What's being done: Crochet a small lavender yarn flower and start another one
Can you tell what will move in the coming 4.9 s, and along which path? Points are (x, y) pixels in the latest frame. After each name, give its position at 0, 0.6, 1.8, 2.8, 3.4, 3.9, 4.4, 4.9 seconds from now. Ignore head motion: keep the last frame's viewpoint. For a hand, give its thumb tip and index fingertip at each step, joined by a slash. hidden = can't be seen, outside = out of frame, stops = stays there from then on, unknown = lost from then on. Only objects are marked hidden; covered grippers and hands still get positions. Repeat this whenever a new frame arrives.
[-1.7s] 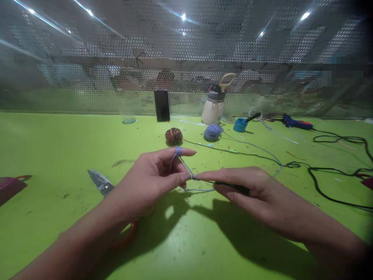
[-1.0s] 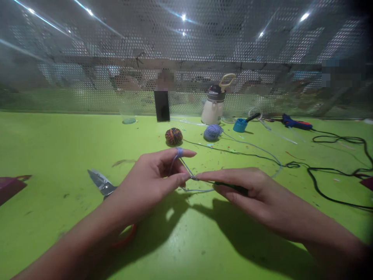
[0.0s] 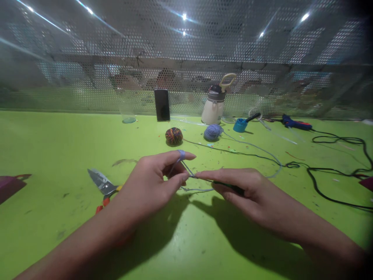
right hand: (219, 187)/(194, 176) (219, 186)/(193, 176) (224, 187)/(196, 176) (223, 186)/(196, 174) (225, 188)/(197, 178) (225, 187)/(197, 175) (225, 186)/(198, 176) (228, 189)/(198, 178)

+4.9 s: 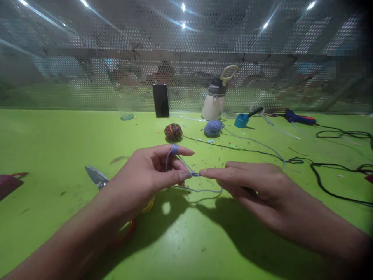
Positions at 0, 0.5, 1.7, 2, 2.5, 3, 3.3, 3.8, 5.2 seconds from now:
crochet hook with dark handle: (217, 179) (216, 181) (212, 174) (210, 176) (211, 171) (216, 172) (218, 174) (212, 175) (221, 181)
lavender yarn crochet piece in progress: (194, 174) (193, 176) (193, 169) (193, 166) (194, 160) (195, 165) (197, 167) (197, 173) (194, 173)
left hand: (193, 173)/(193, 155) (194, 174)/(194, 157) (194, 172)/(193, 146) (178, 174)/(211, 146) (192, 164)/(188, 137) (193, 167)/(190, 136) (194, 170)/(193, 139) (201, 181)/(196, 145) (195, 170)/(195, 149)
right hand: (229, 187)/(198, 175) (230, 187)/(197, 178) (208, 178)/(192, 158) (206, 178)/(192, 159) (209, 173)/(197, 153) (214, 178)/(198, 161) (216, 178)/(200, 164) (210, 180)/(193, 161) (235, 190)/(199, 174)

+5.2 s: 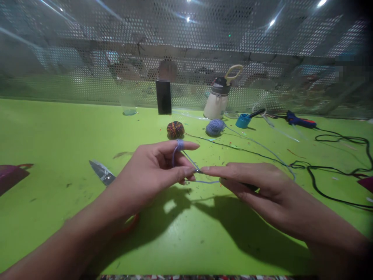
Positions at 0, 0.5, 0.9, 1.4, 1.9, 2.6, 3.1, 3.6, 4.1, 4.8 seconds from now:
crochet hook with dark handle: (222, 179) (220, 178) (216, 175) (212, 177) (211, 173) (207, 173) (211, 172) (215, 176) (214, 174) (212, 174)
lavender yarn crochet piece in progress: (198, 170) (196, 168) (194, 165) (192, 164) (192, 160) (196, 162) (192, 162) (192, 166) (196, 164) (196, 163)
left hand: (198, 168)/(199, 148) (195, 170)/(198, 150) (190, 166)/(196, 149) (188, 163)/(194, 154) (189, 163)/(200, 150) (199, 159)/(194, 139) (194, 163)/(192, 138) (191, 162)/(194, 146) (197, 166)/(199, 155) (191, 170)/(190, 170)
right hand: (235, 188)/(202, 172) (229, 185)/(200, 172) (225, 180)/(198, 167) (224, 182)/(195, 166) (214, 179)/(193, 163) (203, 177)/(194, 161) (217, 178)/(195, 164) (219, 183)/(194, 168) (210, 178)/(195, 163) (209, 180)/(196, 163)

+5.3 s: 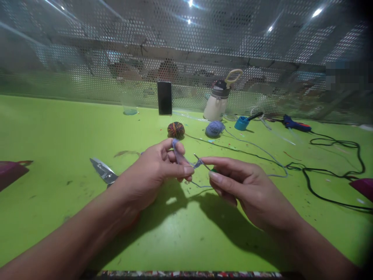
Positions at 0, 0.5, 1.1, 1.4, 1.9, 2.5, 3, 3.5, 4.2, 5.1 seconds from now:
crochet hook with dark handle: (212, 173) (212, 173) (212, 172) (210, 174) (211, 175) (210, 175) (207, 178) (213, 173) (223, 174) (218, 177)
left hand: (199, 169)/(189, 153) (202, 173)/(193, 127) (194, 164)/(195, 137) (202, 168)/(193, 140) (200, 168)/(191, 124) (199, 168)/(185, 126) (196, 166)/(193, 124) (204, 171)/(190, 129) (202, 173)/(189, 130) (203, 173)/(202, 154)
right hand: (211, 176)/(199, 160) (209, 178)/(197, 161) (209, 176)/(196, 162) (206, 178)/(193, 166) (207, 177)/(195, 164) (206, 179)/(194, 165) (199, 170)/(194, 162) (213, 178)/(204, 165) (222, 178)/(210, 173) (215, 182)/(204, 175)

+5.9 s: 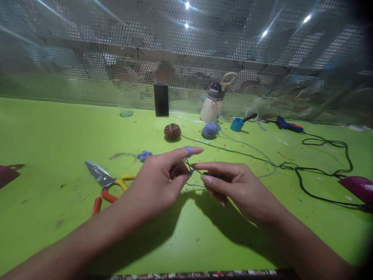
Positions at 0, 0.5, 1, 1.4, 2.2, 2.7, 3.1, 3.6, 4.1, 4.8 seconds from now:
crochet hook with dark handle: (205, 177) (207, 171) (210, 171) (211, 173) (213, 177) (212, 179) (212, 181) (210, 181) (202, 175) (204, 175)
lavender yarn crochet piece in progress: (191, 171) (197, 164) (195, 165) (194, 167) (191, 172) (190, 174) (191, 175) (189, 175) (188, 171) (188, 164)
left hand: (190, 170)/(201, 149) (199, 165)/(195, 144) (195, 166)/(196, 150) (193, 167)/(197, 155) (192, 171)/(198, 160) (192, 173)/(199, 162) (192, 173)/(201, 165) (185, 171)/(199, 168) (186, 168)/(195, 166) (189, 164)/(193, 152)
right hand: (200, 178)/(189, 167) (203, 172)/(196, 154) (208, 177)/(196, 159) (210, 177)/(196, 163) (212, 185)/(192, 171) (217, 184)/(193, 174) (217, 187)/(192, 176) (217, 188)/(190, 177) (196, 179)/(187, 167) (211, 180)/(190, 166)

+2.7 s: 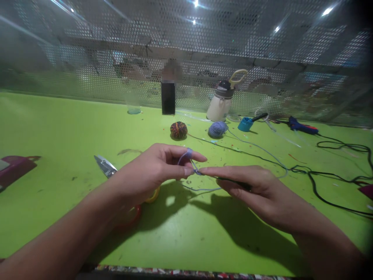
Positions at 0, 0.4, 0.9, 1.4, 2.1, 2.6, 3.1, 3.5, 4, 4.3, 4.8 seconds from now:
crochet hook with dark handle: (220, 178) (220, 180) (217, 180) (209, 174) (212, 174) (215, 177) (217, 170) (217, 169) (219, 169) (219, 168) (214, 170)
lavender yarn crochet piece in progress: (198, 172) (198, 174) (196, 173) (195, 169) (195, 163) (196, 166) (202, 163) (202, 163) (205, 160) (205, 161) (200, 164)
left hand: (199, 171)/(207, 161) (200, 171)/(209, 163) (192, 169)/(206, 167) (193, 166)/(202, 164) (197, 163)/(201, 150) (192, 170)/(186, 170) (188, 154)/(198, 143) (190, 146)/(201, 147) (198, 142)/(193, 133) (189, 150)/(193, 140) (204, 162)/(196, 134)
right hand: (225, 184)/(200, 172) (225, 187)/(199, 174) (224, 188)/(196, 176) (203, 177)/(194, 165) (219, 180)/(197, 164) (213, 184)/(196, 168) (215, 177)/(202, 164) (214, 175)/(201, 163) (217, 174)/(205, 159) (217, 175)/(204, 160) (211, 175)/(198, 161)

